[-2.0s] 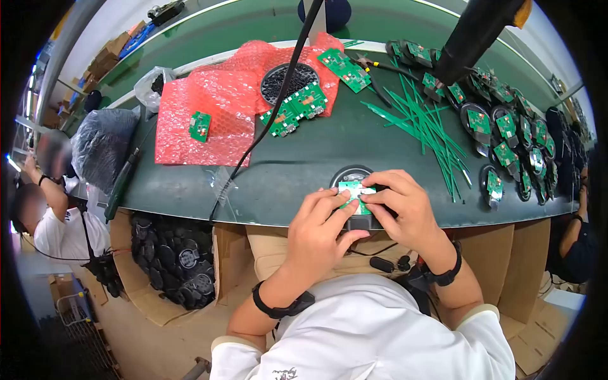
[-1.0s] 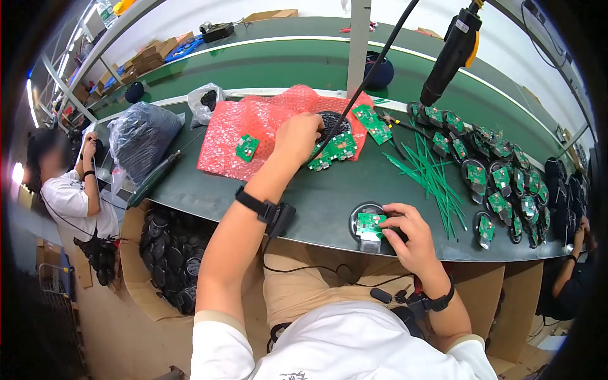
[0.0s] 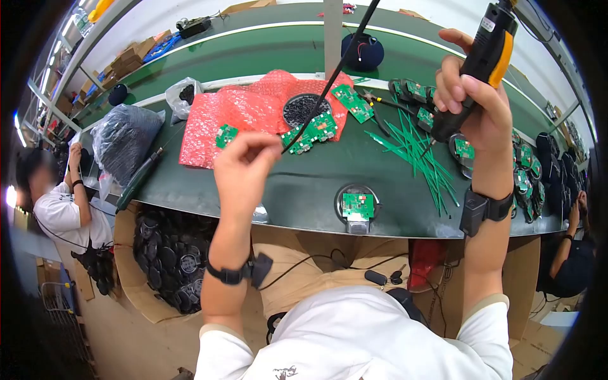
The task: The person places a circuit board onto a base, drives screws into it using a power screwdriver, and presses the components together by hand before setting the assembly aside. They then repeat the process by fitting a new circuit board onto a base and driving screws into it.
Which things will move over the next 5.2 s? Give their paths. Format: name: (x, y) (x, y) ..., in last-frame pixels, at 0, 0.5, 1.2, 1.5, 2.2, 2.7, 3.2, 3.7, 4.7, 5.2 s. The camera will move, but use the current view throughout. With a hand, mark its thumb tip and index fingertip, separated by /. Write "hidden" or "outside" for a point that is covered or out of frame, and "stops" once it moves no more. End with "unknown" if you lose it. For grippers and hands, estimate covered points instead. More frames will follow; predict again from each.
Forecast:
black and orange power screwdriver: (480, 68) (466, 82) (415, 123) (415, 123) (412, 129) (410, 133) (412, 134) (410, 142) (461, 56) (471, 67)
left hand: (278, 149)/(277, 140) (337, 204)/(338, 198) (343, 206)/(344, 196) (344, 206)/(345, 196) (363, 237)/(353, 205) (363, 237)/(353, 206) (363, 236)/(353, 207) (361, 236)/(353, 206) (348, 234)/(351, 212) (342, 239)/(344, 208)
right hand: (475, 74)/(446, 37) (462, 86)/(429, 74) (360, 130)/(362, 120) (356, 132)/(361, 122) unknown

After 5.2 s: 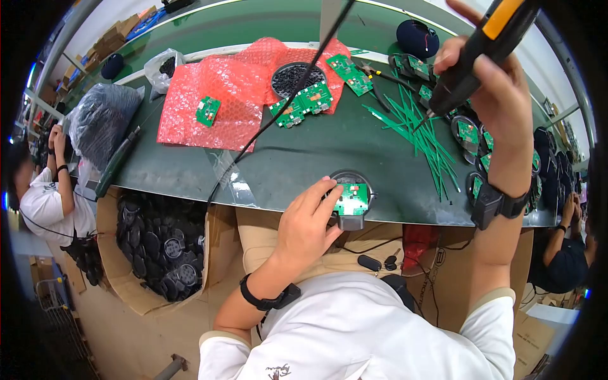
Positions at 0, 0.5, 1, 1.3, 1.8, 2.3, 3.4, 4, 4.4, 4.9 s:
round black base with green circuit board: (351, 198) (350, 194) (350, 189) (360, 193) (364, 201) (426, 179) (530, 203) hidden hidden hidden
black and orange power screwdriver: (485, 49) (467, 54) outside stops
green circuit board: (287, 111) (287, 111) (287, 111) (287, 111) (287, 111) (287, 111) (287, 111) (287, 111) (316, 117) (334, 155)
green circuit board: (315, 98) (315, 98) (315, 98) (315, 98) (315, 98) (315, 98) (315, 98) (315, 98) (341, 105) (360, 133)
left hand: (337, 224)/(340, 190) (337, 222)/(334, 190) (341, 210)/(332, 183) (354, 205)/(344, 182) (358, 218)/(346, 191) (342, 196)/(345, 172) (324, 176)/(330, 170) (312, 153)/(314, 124) (305, 126)/(303, 115) (336, 156)/(336, 156)
right hand: (477, 57)/(447, 7) (483, 53)/(449, 23) (403, 127)/(411, 96) (370, 201)/(368, 181) (375, 204)/(374, 187) (442, 198)/(452, 193) (537, 211)/(537, 208) (445, 203)/(443, 197) (381, 192)/(378, 172) (343, 141)/(355, 127)

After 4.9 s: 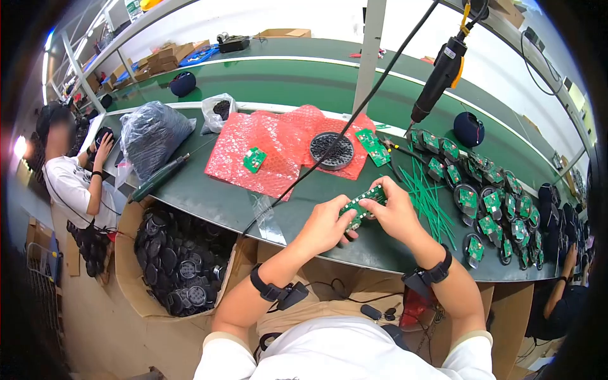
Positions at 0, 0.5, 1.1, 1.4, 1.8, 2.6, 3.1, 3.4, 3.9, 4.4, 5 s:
green circuit board: (352, 213) (334, 212) (320, 191) stops
green circuit board: (374, 197) (361, 187) (372, 163) (366, 165) hidden hidden hidden hidden hidden hidden (374, 175)
left hand: (353, 213)/(354, 213) (335, 210)/(335, 207) (318, 204)/(312, 176) (294, 208)/(299, 198) (236, 234)/(239, 227) (249, 174)/(244, 151) (259, 153)/(246, 135) (196, 175)/(194, 169) (219, 274)/(215, 268) (222, 283)/(225, 272) (194, 252)/(186, 250)
right hand: (361, 202)/(371, 192) (349, 186)/(355, 176) (365, 171)/(372, 154) (358, 172)/(367, 155) (338, 171)/(343, 168) (342, 170)/(348, 165) (343, 175)/(350, 170) (348, 190)/(353, 179) (370, 254)/(376, 256) (366, 252)/(371, 255) (365, 258)/(370, 257)

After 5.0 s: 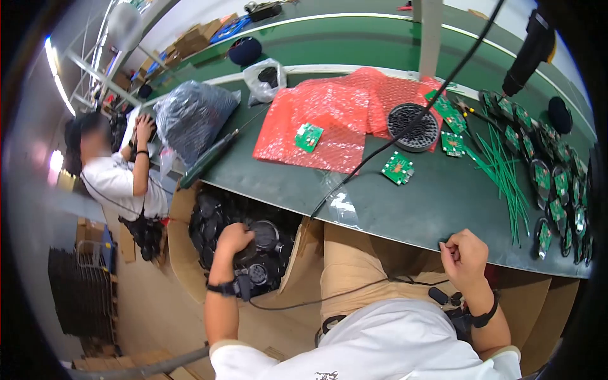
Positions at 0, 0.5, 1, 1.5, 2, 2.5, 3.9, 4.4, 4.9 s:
green circuit board: (398, 169) (398, 169) (398, 169) (402, 172) (444, 203) (464, 215) (472, 208) (470, 216) (463, 222)
round black plastic base: (260, 237) (246, 202) (429, 227) (450, 220) (453, 226) (449, 219) (440, 201) (456, 226) (459, 232)
round black plastic base: (247, 249) (265, 175) stops
left hand: (253, 234)/(245, 232) (240, 169)/(227, 169) (419, 218)/(430, 191) (405, 190)/(399, 172) (441, 227)/(443, 194) (438, 236)/(448, 203) (452, 230)/(448, 207) (446, 255)/(457, 238) (457, 233)/(455, 217)
right hand: (445, 244)/(453, 245) (444, 245)/(452, 247) (439, 237)/(448, 213) (454, 238)/(463, 218) (469, 227)/(475, 210) (476, 224)/(479, 198) (483, 217)/(487, 197) (482, 223)/(487, 203) (474, 232)/(478, 207)

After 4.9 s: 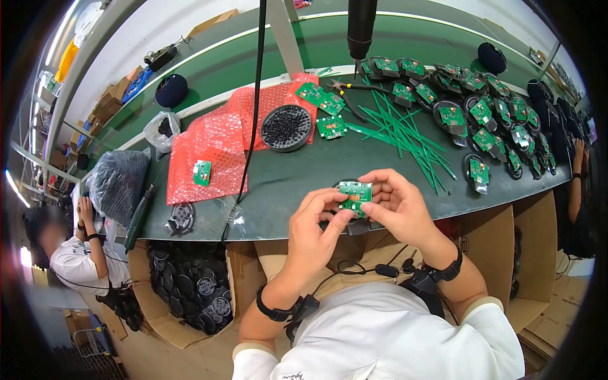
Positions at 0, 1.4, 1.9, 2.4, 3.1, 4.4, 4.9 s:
left hand: (347, 210)/(340, 196) (352, 237)/(340, 197) (352, 243)/(349, 214) (346, 235)/(343, 212) (345, 236)/(344, 213) (343, 233)/(338, 209) (342, 235)/(340, 208)
right hand: (363, 203)/(360, 177) (370, 217)/(362, 194) (366, 212)/(361, 200) (359, 209)/(354, 201) stops

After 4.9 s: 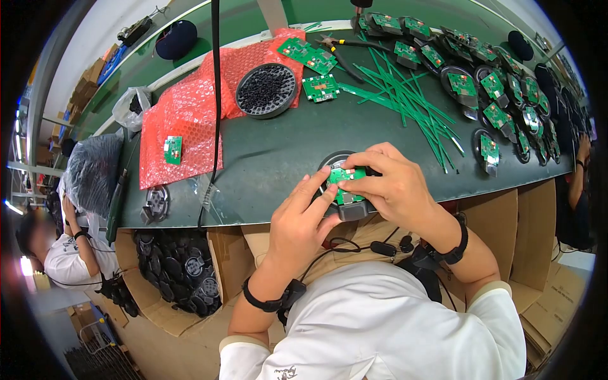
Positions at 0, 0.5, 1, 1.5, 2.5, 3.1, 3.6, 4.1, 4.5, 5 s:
green circuit board: (347, 184) (338, 162) (341, 162) (345, 162) hidden hidden hidden (340, 170) (341, 171) (349, 175)
round black plastic base: (343, 183) (346, 174) (347, 172) (351, 171) (350, 172) (349, 175) (349, 178) (346, 185) stops
left hand: (335, 218)/(333, 188) (340, 183)/(324, 167) (338, 176)/(332, 156) (342, 175)/(333, 158) (342, 174)/(335, 159) (339, 172)/(334, 160) (340, 175)/(334, 164) (334, 185)/(335, 172) (333, 183)/(333, 171) (352, 191)/(338, 172)
right hand: (360, 188)/(348, 182) (366, 183)/(347, 166) (362, 174)/(344, 154) (364, 174)/(346, 154) (363, 175)/(344, 155) (363, 178)/(345, 158) (364, 177)/(345, 162) (362, 185)/(343, 167) (363, 186)/(343, 168) (364, 183)/(348, 165)

